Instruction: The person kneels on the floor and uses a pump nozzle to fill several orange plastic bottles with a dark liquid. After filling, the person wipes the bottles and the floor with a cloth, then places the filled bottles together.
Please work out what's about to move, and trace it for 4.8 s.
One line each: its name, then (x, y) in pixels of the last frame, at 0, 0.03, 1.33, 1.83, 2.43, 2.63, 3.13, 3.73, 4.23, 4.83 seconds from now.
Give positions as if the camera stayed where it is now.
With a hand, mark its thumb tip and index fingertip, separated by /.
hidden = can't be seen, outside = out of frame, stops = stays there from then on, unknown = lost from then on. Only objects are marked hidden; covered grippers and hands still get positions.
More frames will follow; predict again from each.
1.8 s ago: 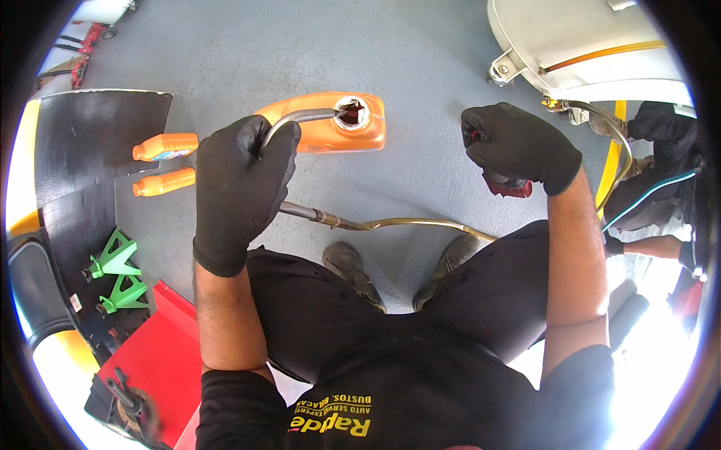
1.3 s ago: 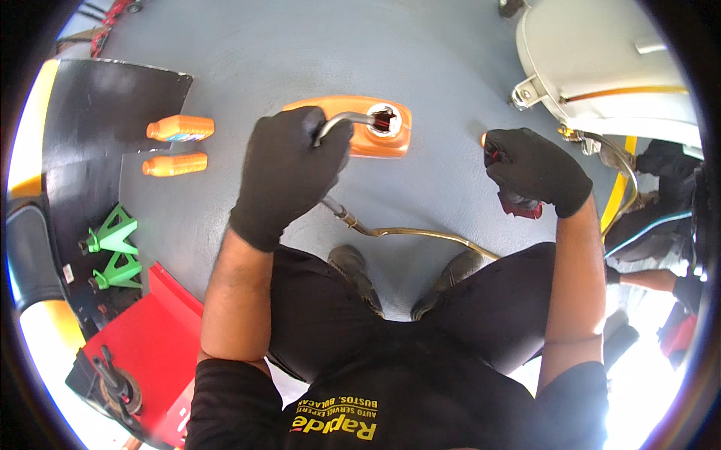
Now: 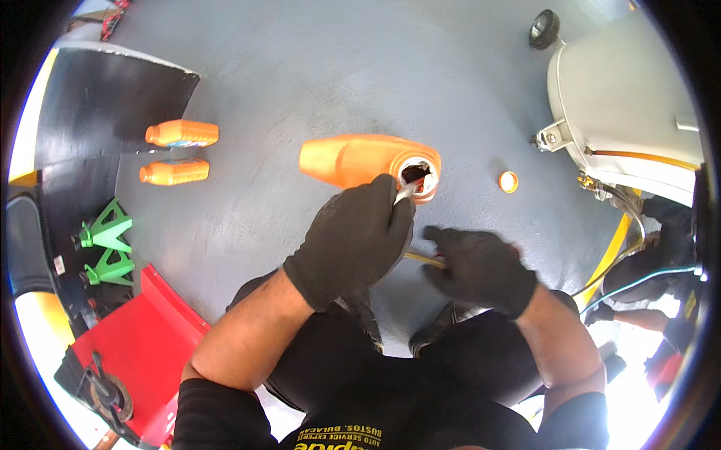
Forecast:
large orange plastic jug: (366, 161) (366, 161) (381, 167) (397, 176) (402, 195) (398, 191) (403, 193) stops
curved metal pump nozzle with hose: (401, 196) (403, 197) (416, 221) (432, 222) (442, 239) (441, 235) (439, 232) stops
dark gray and red rag: (509, 252) (506, 253) (397, 281) (409, 294) (423, 318) (424, 316) (424, 311) stops
left hand: (405, 210)/(387, 208) (406, 211)/(388, 209) (349, 193)/(350, 125) (353, 204)/(361, 152) (380, 236)/(376, 191) (383, 239)/(377, 174) (385, 247)/(402, 157) (389, 238)/(409, 160) stops
right hand: (435, 262)/(438, 235) (417, 270)/(423, 242) (393, 260)/(392, 252) (404, 263)/(404, 262) (423, 272)/(429, 268) (422, 270)/(429, 265) (417, 265)/(422, 261) stops

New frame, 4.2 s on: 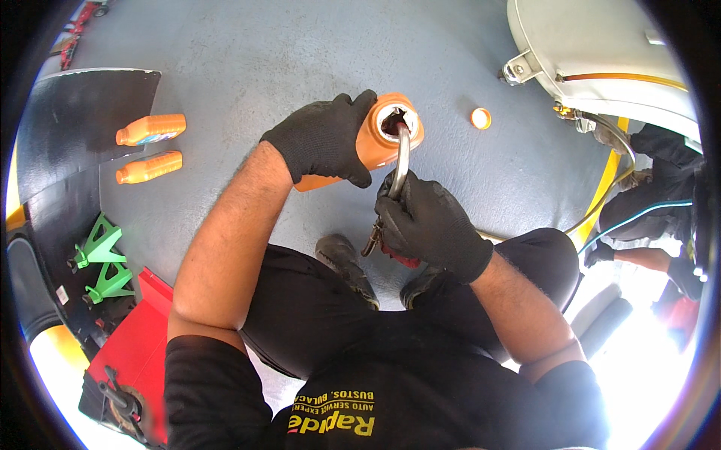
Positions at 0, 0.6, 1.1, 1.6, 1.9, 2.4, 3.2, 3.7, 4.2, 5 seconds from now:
large orange plastic jug: (375, 143) (375, 143) (375, 143) (376, 142) (375, 142) (365, 141) (381, 122) stops
curved metal pump nozzle with hose: (402, 164) (401, 165) (401, 163) (402, 162) (400, 163) (398, 162) (374, 147) (374, 150) (392, 149) (393, 149)
dark gray and red rag: (399, 251) (399, 253) (398, 252) (399, 251) (398, 251) (397, 250) hidden hidden (398, 252) (380, 248)
left hand: (357, 183)/(366, 104) (357, 184)/(368, 104) (357, 183)/(368, 106) (358, 182)/(368, 108) (362, 182)/(368, 108) (371, 141)/(356, 88) (391, 161)/(366, 169) (384, 157)/(364, 165) (392, 173)/(372, 171) (389, 172)/(370, 169)
right hand: (384, 206)/(393, 198) (383, 203)/(392, 198) (382, 204)/(390, 198) (380, 206)/(388, 198) (380, 200)/(389, 196) (379, 197)/(388, 195) (360, 201)/(360, 187) (367, 215)/(361, 190) (376, 226)/(375, 199) (388, 230)/(378, 199)

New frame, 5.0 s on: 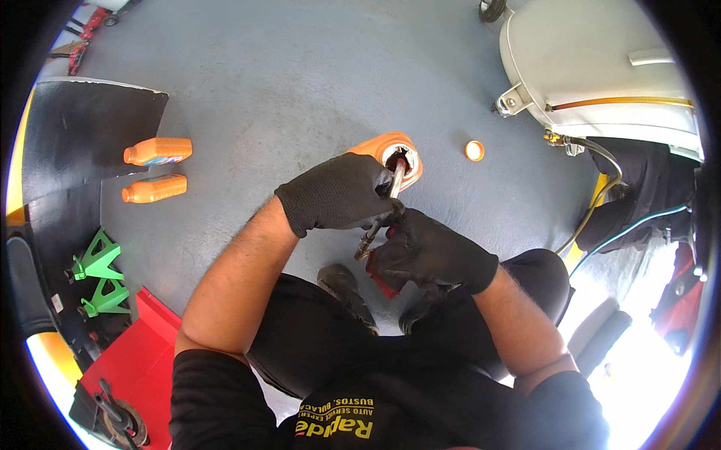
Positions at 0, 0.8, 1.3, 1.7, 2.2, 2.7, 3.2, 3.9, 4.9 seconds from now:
large orange plastic jug: (383, 156) (383, 156) (383, 156) (383, 156) (383, 156) (383, 156) (367, 174) (370, 175) (373, 174)
curved metal pump nozzle with hose: (395, 184) (391, 183) (394, 182) (394, 182) (395, 185) (394, 194) (402, 195) (421, 193) (417, 201)
dark gray and red rag: (383, 276) (384, 254) (393, 262) (369, 264) (367, 262) (367, 265) (366, 264) (369, 266) (368, 273)
left hand: (392, 206)/(374, 203) (395, 208)/(377, 202) (396, 207)/(373, 206) (392, 205)/(373, 201) (397, 207)/(373, 202) (361, 156)/(340, 131) (363, 214)/(373, 160) (365, 213)/(371, 159) (365, 210)/(366, 156)
right hand: (391, 259)/(381, 230) (388, 242)/(394, 204) (392, 245)/(390, 218) (370, 241)/(371, 228) (369, 228)/(374, 234) (370, 231)/(378, 230) (376, 233)/(379, 228) (384, 238)/(384, 234) (379, 247)/(379, 246)

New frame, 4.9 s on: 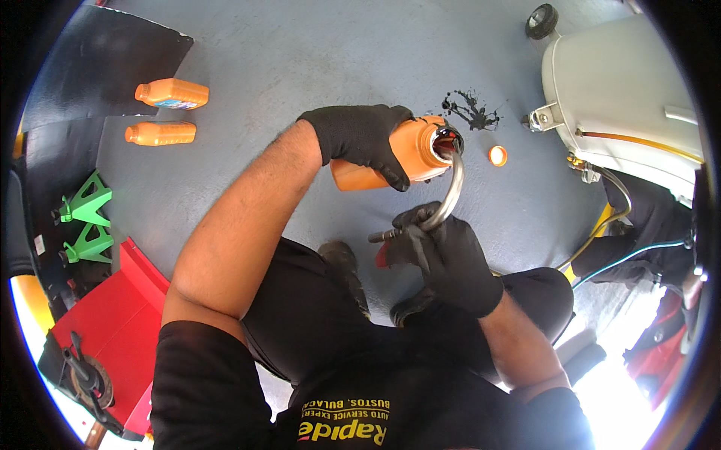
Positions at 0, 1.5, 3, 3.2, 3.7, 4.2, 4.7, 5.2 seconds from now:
curved metal pump nozzle with hose: (454, 189) (413, 149) (406, 165) (408, 169) (402, 181) (401, 187) (412, 181) (416, 182)
dark gray and red rag: (391, 254) (528, 211) (481, 93) (490, 105) (498, 88) (485, 73) (422, 93) (395, 70)
left hand: (396, 188)/(402, 135) (413, 165)/(390, 164) (405, 177)/(392, 172) (406, 183)/(392, 176) (401, 194)/(387, 183) (398, 202)/(384, 185) (406, 198)/(391, 184) (406, 201)/(391, 186)
right hand: (408, 229)/(406, 228) (505, 205)/(504, 195) (417, 120)/(407, 104) (427, 145)/(416, 127) (434, 110)/(433, 88) (443, 81)/(451, 57) (383, 131)/(365, 120) (362, 109)/(346, 102)

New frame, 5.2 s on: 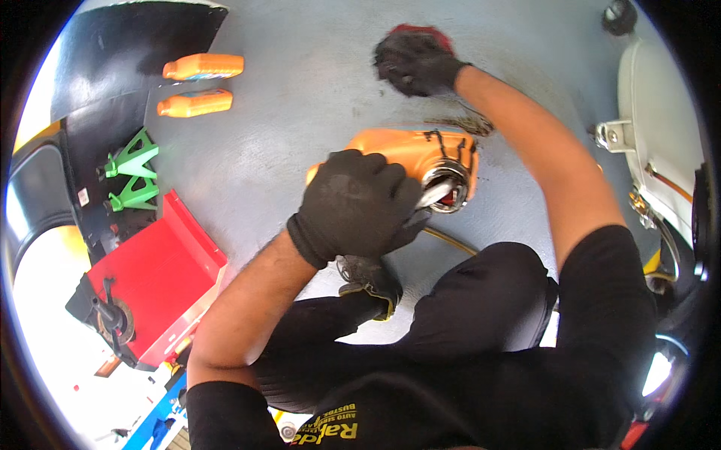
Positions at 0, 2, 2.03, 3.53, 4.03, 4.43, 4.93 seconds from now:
curved metal pump nozzle with hose: (428, 198) (412, 187) (414, 187) (422, 180) (426, 183) (442, 202) (435, 194)
dark gray and red rag: (411, 54) (481, 205) stops
maroon and beige rag: hidden (486, 134) (487, 130) (461, 157) (460, 162) (481, 161) (489, 153)
left hand: (412, 218)/(395, 200) (405, 204)/(390, 193) (406, 205)/(391, 193) (420, 201)/(399, 180) (417, 202)/(405, 182) (429, 223)/(410, 203) (419, 213)/(394, 199)
right hand: (401, 88)/(383, 78) (490, 148)/(489, 127) (490, 142)/(489, 122) (432, 193)/(443, 148) (424, 191)/(433, 136) (444, 199)/(463, 132) (439, 212)/(456, 134)

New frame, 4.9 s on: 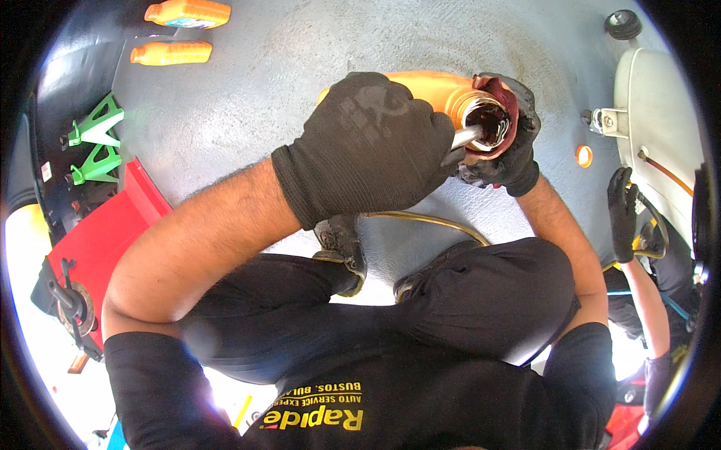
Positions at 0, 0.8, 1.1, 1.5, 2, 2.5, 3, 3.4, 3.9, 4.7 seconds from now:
curved metal pump nozzle with hose: (461, 138) (456, 140) (431, 122) (413, 111) (428, 115) (461, 139) (463, 140) (460, 140) stops
maroon and beige rag: (505, 110) (502, 129) (529, 143) (490, 111) (517, 137) (528, 139) (531, 138) (529, 131) stops
left hand: (440, 159)/(413, 141) (441, 158)/(418, 132) (428, 139)/(410, 122) (414, 126)/(394, 116) (427, 133)/(407, 118) (448, 154)/(420, 136) (444, 157)/(421, 137) (448, 158)/(420, 137) (442, 152)/(415, 129) (448, 161)/(416, 136)
right hand: (448, 167)/(470, 88) (487, 139)/(494, 104) (523, 138)/(520, 131) (499, 82)/(493, 84) (513, 109)/(510, 112) (535, 106)/(530, 112) (531, 107)/(523, 114) (532, 97)/(520, 100) (532, 99)/(522, 103) (532, 94)/(530, 105)

